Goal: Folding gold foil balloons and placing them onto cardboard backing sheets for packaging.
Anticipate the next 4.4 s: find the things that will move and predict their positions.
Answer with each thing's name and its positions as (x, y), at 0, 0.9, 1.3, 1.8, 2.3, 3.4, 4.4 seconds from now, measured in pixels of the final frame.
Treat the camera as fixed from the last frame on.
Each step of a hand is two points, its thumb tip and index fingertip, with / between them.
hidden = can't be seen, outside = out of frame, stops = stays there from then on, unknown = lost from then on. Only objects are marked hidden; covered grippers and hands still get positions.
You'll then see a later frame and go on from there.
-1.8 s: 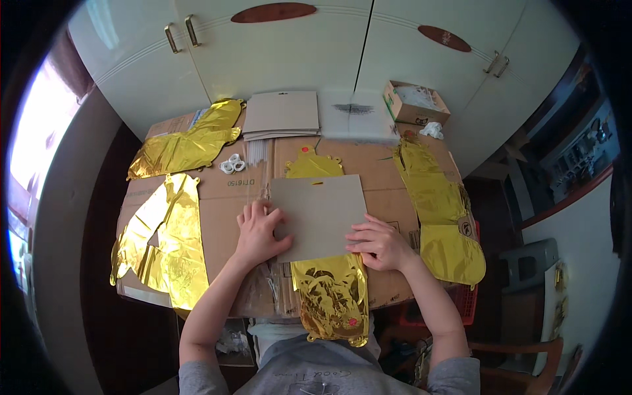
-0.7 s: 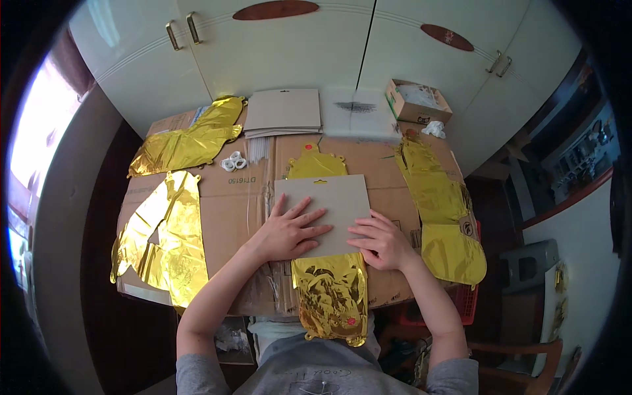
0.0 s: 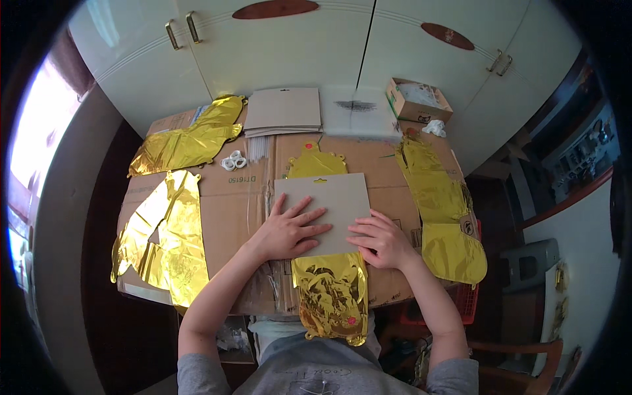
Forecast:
folded gold foil balloons with red dots: (329, 271) (330, 271) (326, 208) (324, 209) (321, 210) (320, 203) (318, 195)
left hand: (314, 244)/(328, 226) (316, 243)/(328, 227) (294, 238)/(309, 221) (294, 237)/(297, 229) (286, 227)/(289, 213) (350, 292)/(353, 249) (354, 294)/(357, 248)
right hand: (362, 247)/(351, 240) (358, 310)/(346, 305) (351, 209)/(360, 210) (342, 198)/(344, 184) (340, 193)/(344, 182) (333, 185)/(341, 170) (316, 221)/(306, 212)

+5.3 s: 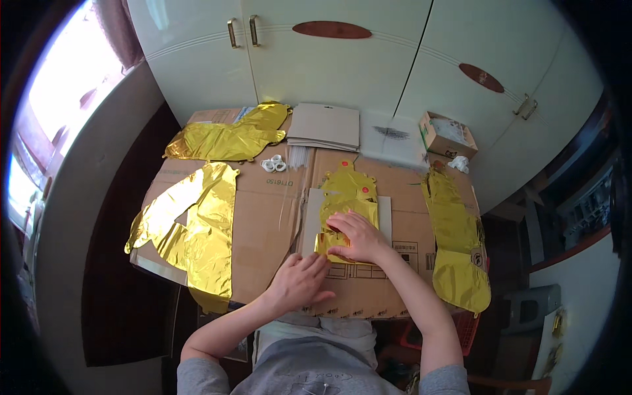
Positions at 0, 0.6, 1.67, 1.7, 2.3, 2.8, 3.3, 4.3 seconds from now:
folded gold foil balloons with red dots: (348, 212) (349, 211) (349, 218) (350, 218) (345, 220) (345, 218) (345, 241) (344, 238)
cardboard backing sheet with printed front: (348, 227) (348, 227) (348, 227) (348, 227) (348, 227) (348, 227) (373, 245) (427, 221)
left hand: (332, 298)/(326, 260) (324, 274)/(321, 249) (318, 254)/(319, 237) (319, 255)/(319, 237) (370, 299)/(382, 270) (370, 297)/(383, 258) (373, 324)/(382, 281) (372, 324)/(380, 280)
right hand: (330, 251)/(330, 221) (331, 262)/(325, 222) (354, 233)/(371, 189) (355, 232)/(371, 189) (353, 231)/(369, 190) (360, 220)/(373, 190) (394, 221)/(391, 201) (374, 250)/(368, 239)

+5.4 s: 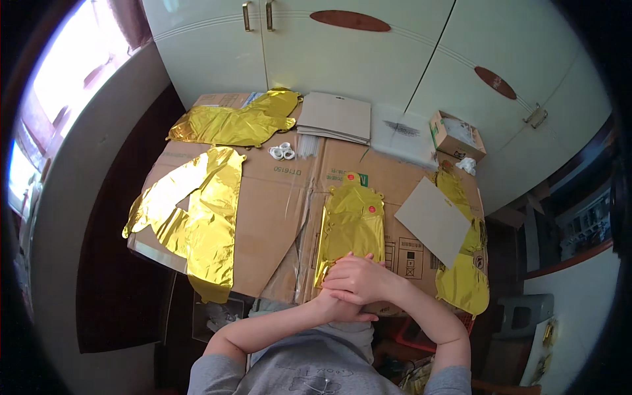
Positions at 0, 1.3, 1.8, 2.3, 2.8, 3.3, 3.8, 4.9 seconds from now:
left hand: (374, 321)/(377, 286) (358, 286)/(355, 244) (320, 265)/(323, 258) (321, 271)/(314, 263) (319, 273)/(311, 260) (349, 330)/(348, 284) (346, 325)/(341, 276) (343, 326)/(341, 277)
right hand: (335, 296)/(326, 286) (363, 246)/(364, 233) (359, 247)/(360, 234) (357, 248)/(357, 236) (351, 251)/(352, 236) (352, 252)/(353, 238) (350, 252)/(353, 239) (372, 260)/(371, 239)

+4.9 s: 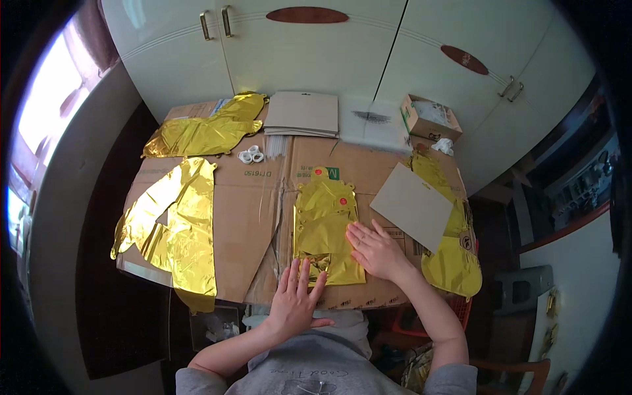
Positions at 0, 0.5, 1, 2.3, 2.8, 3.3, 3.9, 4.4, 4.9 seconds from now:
folded gold foil balloons with red dots: (326, 229) (327, 248) (327, 245) (325, 246) (324, 245) (325, 245) (325, 246) (320, 241) (324, 248)
left hand: (333, 323)/(323, 274) (331, 338)/(319, 294) (338, 325)/(351, 288) (334, 329)/(347, 289) unknown
right hand: (353, 253)/(349, 231) (355, 267)/(352, 244) (368, 252)/(361, 236) (365, 273)/(358, 263) (367, 272)/(358, 262) (366, 267)/(359, 252) (358, 235)/(357, 222) (338, 272)/(332, 250) (327, 256)/(325, 226)

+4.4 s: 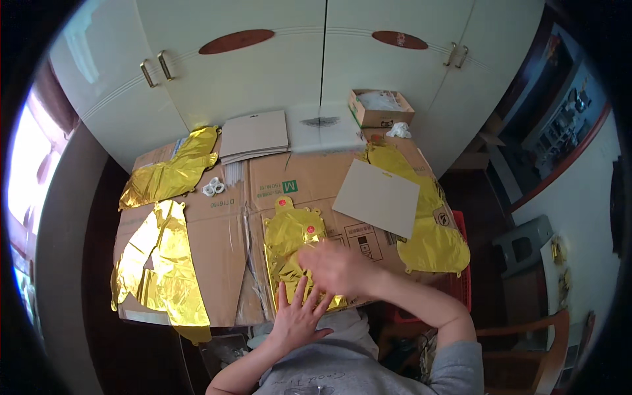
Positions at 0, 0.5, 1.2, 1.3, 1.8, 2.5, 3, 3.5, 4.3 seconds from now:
folded gold foil balloons with red dots: (294, 253) (300, 258) (304, 258) (303, 257) (304, 257) (304, 262) (303, 253) (300, 250) (298, 254)
cardboard backing sheet with printed front: (377, 197) (377, 197) (377, 197) (377, 197) (377, 197) (377, 197) (377, 196) (373, 194) (352, 172)
left hand: (330, 332)/(330, 295) (330, 332)/(334, 293) (333, 330)/(338, 290) (334, 331)/(338, 291) (333, 330)/(339, 291) (332, 329)/(337, 290) (335, 329)/(335, 289) (334, 322)/(319, 279) (291, 304)/(275, 273)
right hand: (316, 279)/(304, 259) (305, 266)/(296, 238) (288, 262)/(279, 255) (288, 275)/(277, 269) (287, 281)/(274, 271) (275, 242)/(268, 226) (369, 227)/(362, 196) (364, 222)/(345, 200) (395, 188)/(391, 171)

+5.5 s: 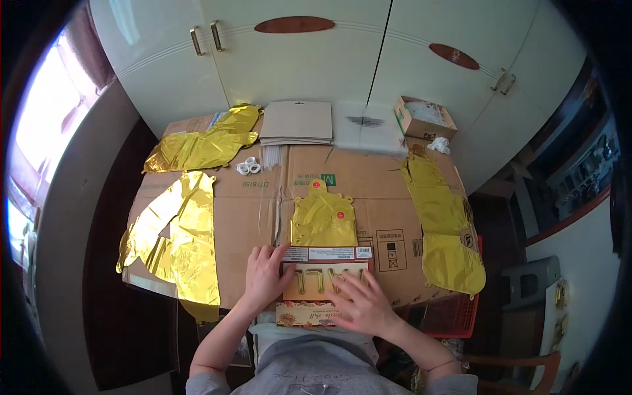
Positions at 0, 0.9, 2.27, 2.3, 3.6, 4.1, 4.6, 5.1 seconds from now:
folded gold foil balloons with red dots: (324, 227) (322, 216) (321, 208) (321, 208) (321, 251) (320, 251) (329, 255) (324, 259)
cardboard backing sheet with printed front: (324, 285) (323, 273) stops
left hand: (291, 266)/(287, 244) (325, 290)/(321, 255) (325, 286)/(322, 253) (325, 286)/(322, 253) (320, 284)/(312, 262) (312, 283)/(306, 266) (330, 255)/(333, 228) (334, 268)/(333, 229)
right hand: (332, 318)/(330, 292) (342, 283)/(345, 253) (342, 222)/(346, 215) (343, 221)/(347, 216) (345, 254)/(337, 249) (346, 257)/(334, 249) (345, 258)/(337, 252) (331, 254)/(337, 229)

